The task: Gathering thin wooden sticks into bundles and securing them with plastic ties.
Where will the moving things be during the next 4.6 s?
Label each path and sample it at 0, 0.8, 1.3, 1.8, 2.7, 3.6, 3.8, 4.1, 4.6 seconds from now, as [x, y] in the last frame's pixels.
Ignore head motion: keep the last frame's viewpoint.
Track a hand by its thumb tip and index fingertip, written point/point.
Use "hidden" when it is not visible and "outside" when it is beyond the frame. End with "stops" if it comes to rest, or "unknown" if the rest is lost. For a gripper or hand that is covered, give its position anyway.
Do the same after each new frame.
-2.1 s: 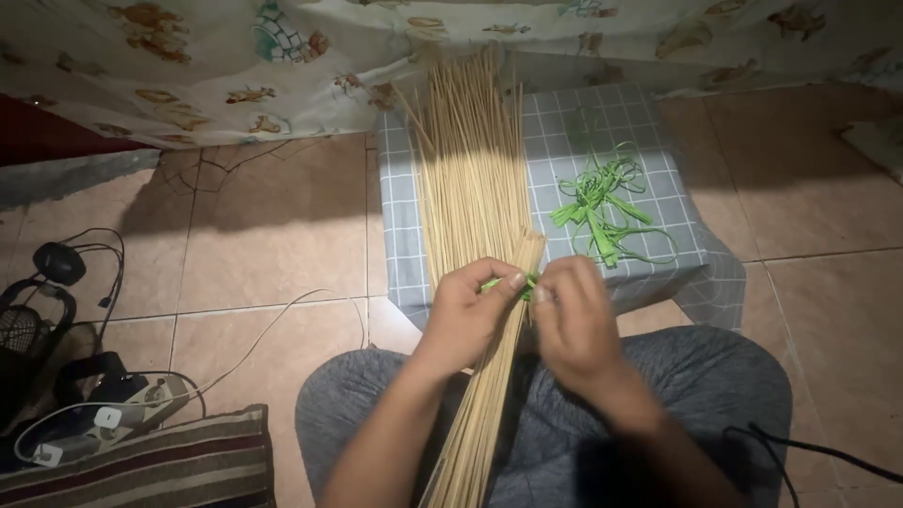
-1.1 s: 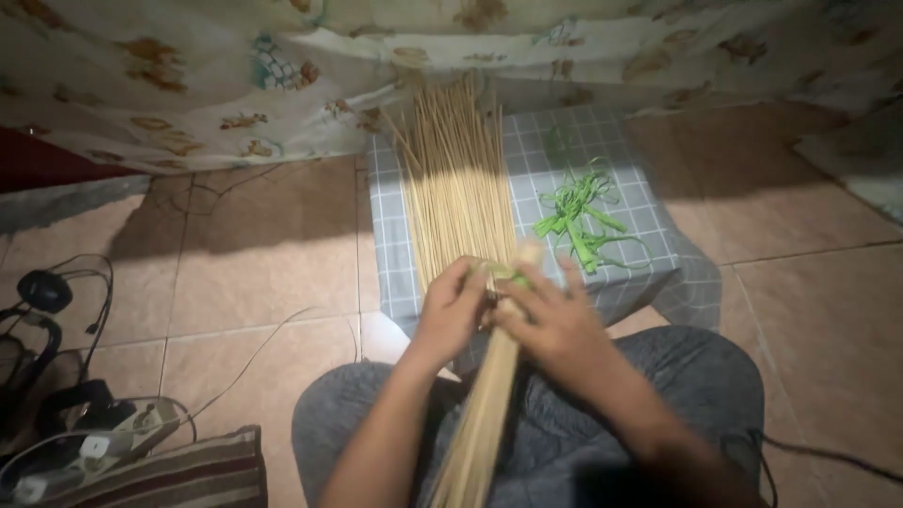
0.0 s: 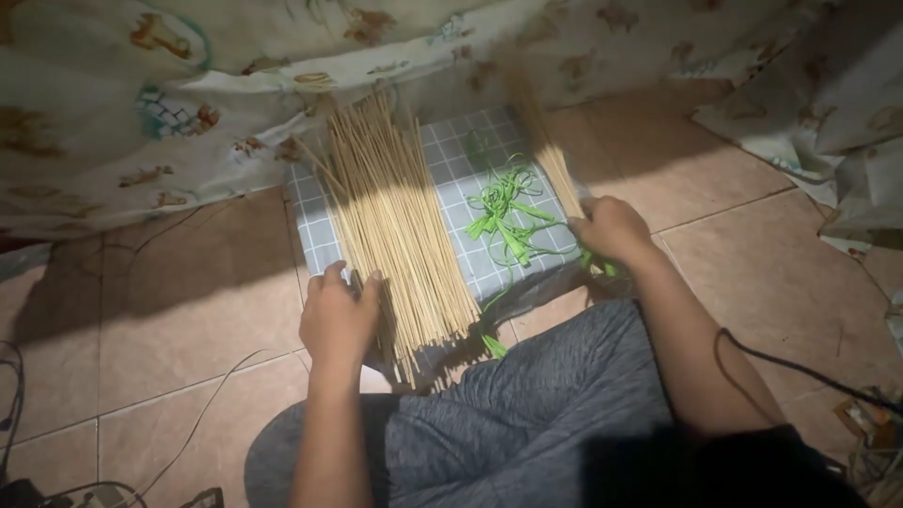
bundle of thin wooden sticks: [553, 167] [539, 175] [536, 176] [539, 172] [529, 176] stops
bundle of thin wooden sticks: hidden hidden hidden [350, 225] [348, 234] [354, 236] [351, 230] [340, 234] [318, 222]
left hand: [376, 277]/[344, 267] [378, 262]/[352, 281] [381, 263]/[362, 264] [372, 246]/[343, 247] [370, 259]/[348, 244] [379, 254]/[345, 236] [368, 253]/[339, 234] [363, 243]/[327, 237] [360, 245]/[353, 245]
right hand: [572, 225]/[584, 211] [562, 208]/[583, 194] [557, 230]/[561, 213] [559, 218]/[570, 205] [410, 288]/[400, 255] [414, 297]/[402, 269] [414, 294]/[403, 267] [408, 299]/[403, 267] [408, 301]/[399, 264]

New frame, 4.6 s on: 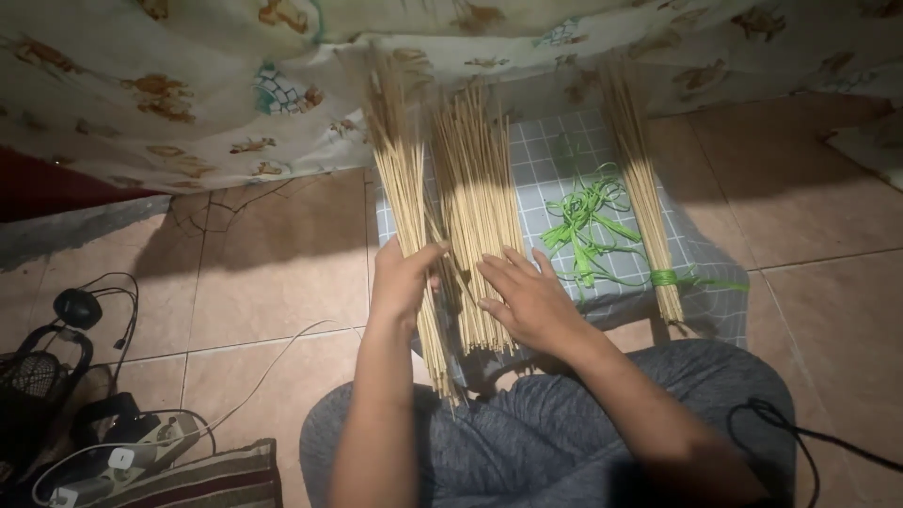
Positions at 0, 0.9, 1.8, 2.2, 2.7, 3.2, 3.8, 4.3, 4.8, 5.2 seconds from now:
bundle of thin wooden sticks: [408, 212] [375, 186] [295, 157] [336, 148] [359, 136] [587, 136] [530, 128] [335, 145] [342, 153] [335, 169]
left hand: [444, 240]/[436, 239] [411, 228]/[408, 233] [401, 219]/[388, 225] [391, 207]/[376, 224] [393, 207]/[375, 203] [530, 310]/[523, 279] [468, 243]/[465, 232] [402, 214]/[394, 235] [405, 215]/[398, 221] [395, 232]/[394, 240]
right hand: [480, 303]/[475, 264] [482, 305]/[477, 271] [443, 356]/[439, 286] [463, 323]/[455, 281] [470, 317]/[463, 290] [488, 234]/[505, 112] [451, 246]/[474, 147] [528, 273]/[529, 253] [435, 393]/[419, 356] [459, 365]/[447, 345]

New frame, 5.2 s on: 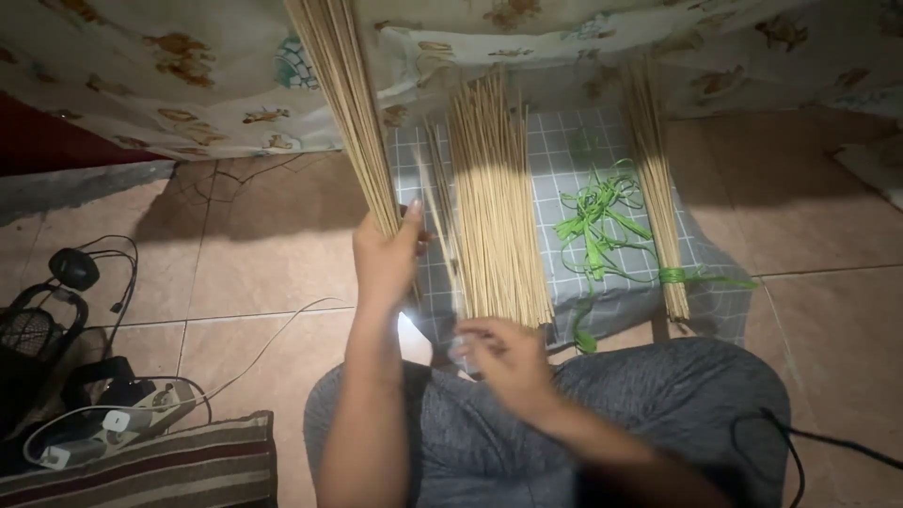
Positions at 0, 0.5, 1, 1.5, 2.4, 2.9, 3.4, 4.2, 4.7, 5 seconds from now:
bundle of thin wooden sticks: [361, 141] [408, 159] [429, 128] [410, 113] [442, 129] [440, 126] [407, 133] [508, 135] [539, 152] [633, 142]
green plastic tie: hidden hidden hidden [595, 173] [581, 166] [657, 182] [667, 202] [564, 249] [589, 214] [567, 165]
left hand: [416, 210]/[414, 219] [467, 218]/[467, 219] [453, 205]/[447, 226] [471, 203]/[472, 201] [485, 194]/[476, 192] [474, 208]/[469, 213] [452, 203]/[448, 216] [532, 238]/[525, 250] [545, 267]/[533, 284] [545, 296]/[548, 275]
right hand: [471, 347]/[459, 326] [494, 298]/[484, 283] [631, 238]/[632, 229] [614, 200]/[609, 184] [711, 149]/[694, 130] outside unknown

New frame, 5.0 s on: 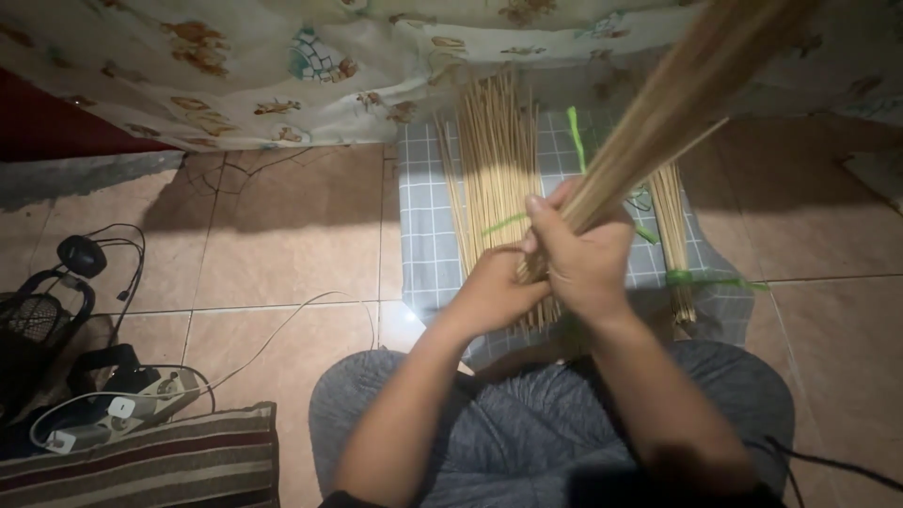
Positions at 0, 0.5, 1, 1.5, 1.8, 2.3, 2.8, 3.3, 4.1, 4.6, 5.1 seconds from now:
bundle of thin wooden sticks: [642, 141] [425, 119] [529, 139] [486, 139] [523, 146] [584, 151] [393, 144] [439, 144] [293, 251] [338, 332] [530, 263]
green plastic tie: [576, 162] [709, 180] [612, 207] [594, 204] [565, 237] [621, 205] [506, 239] [509, 251] [513, 270] [579, 279] [533, 227]
left hand: [549, 295]/[552, 274] [465, 191]/[461, 224] [549, 252]/[522, 254] [550, 243]/[538, 264] [557, 261]/[553, 276] [568, 271]/[552, 293] [483, 216]/[495, 264] [542, 232]/[538, 251] [507, 333]/[481, 308] [563, 360]/[541, 289] [561, 289]/[535, 272]
right hand: [529, 199]/[540, 202] [668, 209]/[704, 149] [632, 224]/[594, 190] [631, 223]/[689, 178] [561, 237]/[548, 244] [611, 220]/[609, 216] [498, 316]/[499, 293] [495, 316]/[496, 312] [531, 330]/[530, 311] [715, 352]/[566, 287] [565, 322]/[555, 276]

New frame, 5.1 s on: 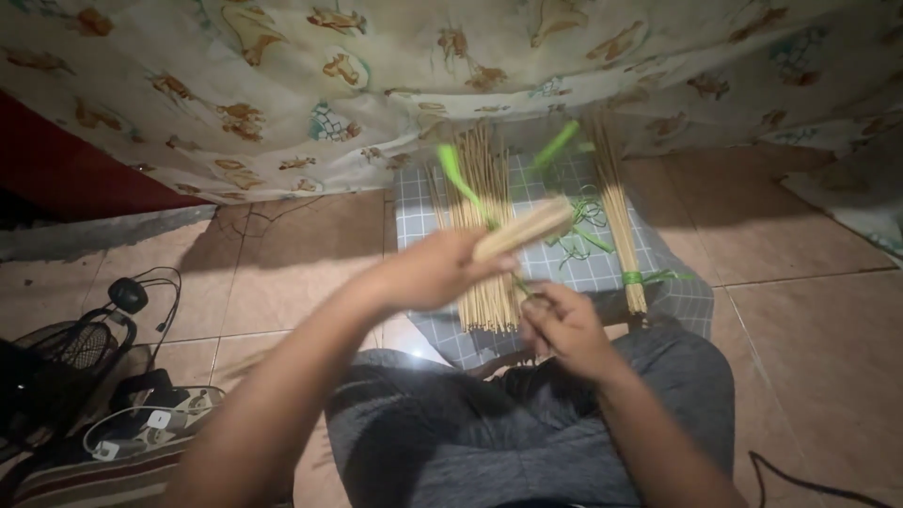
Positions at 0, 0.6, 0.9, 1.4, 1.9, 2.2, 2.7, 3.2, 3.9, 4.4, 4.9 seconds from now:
bundle of thin wooden sticks: [487, 248] [342, 328] [296, 339] [333, 350] [361, 356] [334, 355] [337, 355] [333, 355] [321, 364] [341, 370] [509, 365]
green plastic tie: [494, 229] [523, 323] [482, 277] [514, 317] [544, 349] [496, 303] [502, 309] [500, 313] [487, 301] [498, 306] [526, 362]
left hand: [506, 262]/[494, 259] [479, 332]/[483, 319] [459, 299]/[452, 288] [472, 325]/[473, 329] [508, 346]/[498, 342] [468, 315]/[459, 317] [473, 318]/[468, 318] [473, 328]/[463, 324] [456, 306]/[452, 311] [491, 333]/[467, 320] [541, 390]/[509, 398]
right hand: [528, 307]/[520, 273] [536, 241]/[529, 245] [513, 351]/[516, 358] [526, 322]/[515, 335] [538, 303]/[533, 302] [520, 386]/[535, 405] [520, 380]/[518, 382] [530, 362]/[508, 362] [521, 382]/[521, 376] [529, 360]/[515, 360] [534, 353]/[530, 363]

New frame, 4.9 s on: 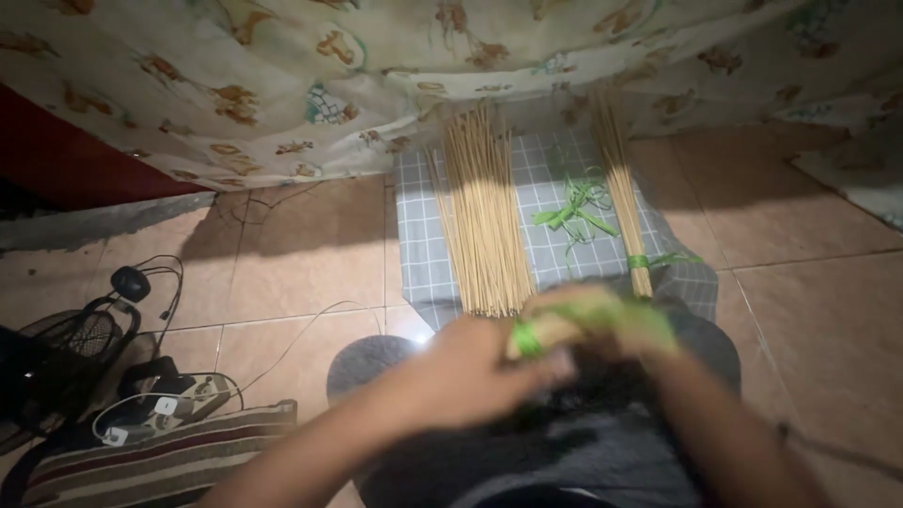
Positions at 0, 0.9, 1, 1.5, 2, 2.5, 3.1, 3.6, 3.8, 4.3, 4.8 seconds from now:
bundle of thin wooden sticks: [511, 341] [498, 333] [498, 328] [500, 341] [492, 326] [492, 327] [493, 320] [493, 324] [497, 321] [497, 312] [491, 320]
green plastic tie: [528, 339] [521, 248] [520, 244] [515, 233] [508, 253] [510, 249] [514, 248] [533, 239] [533, 234] [530, 229] [518, 236]
left hand: [543, 366]/[511, 375] [516, 229]/[520, 238] [512, 227]/[517, 233] [527, 239]/[525, 225] [463, 253]/[501, 193] [498, 244]/[500, 236] [507, 262]/[529, 253] [528, 242]/[532, 239] [523, 232]/[529, 223] [523, 229]/[525, 225] [514, 234]/[518, 230]
right hand: [536, 330]/[532, 340] [539, 244]/[533, 259] [558, 232]/[537, 245] [516, 246]/[513, 235] [515, 245]/[504, 236] [519, 247]/[510, 243] [523, 249]/[519, 238] [533, 227]/[532, 220] [536, 223]/[536, 215] [546, 230]/[586, 207] [518, 235]/[520, 230]

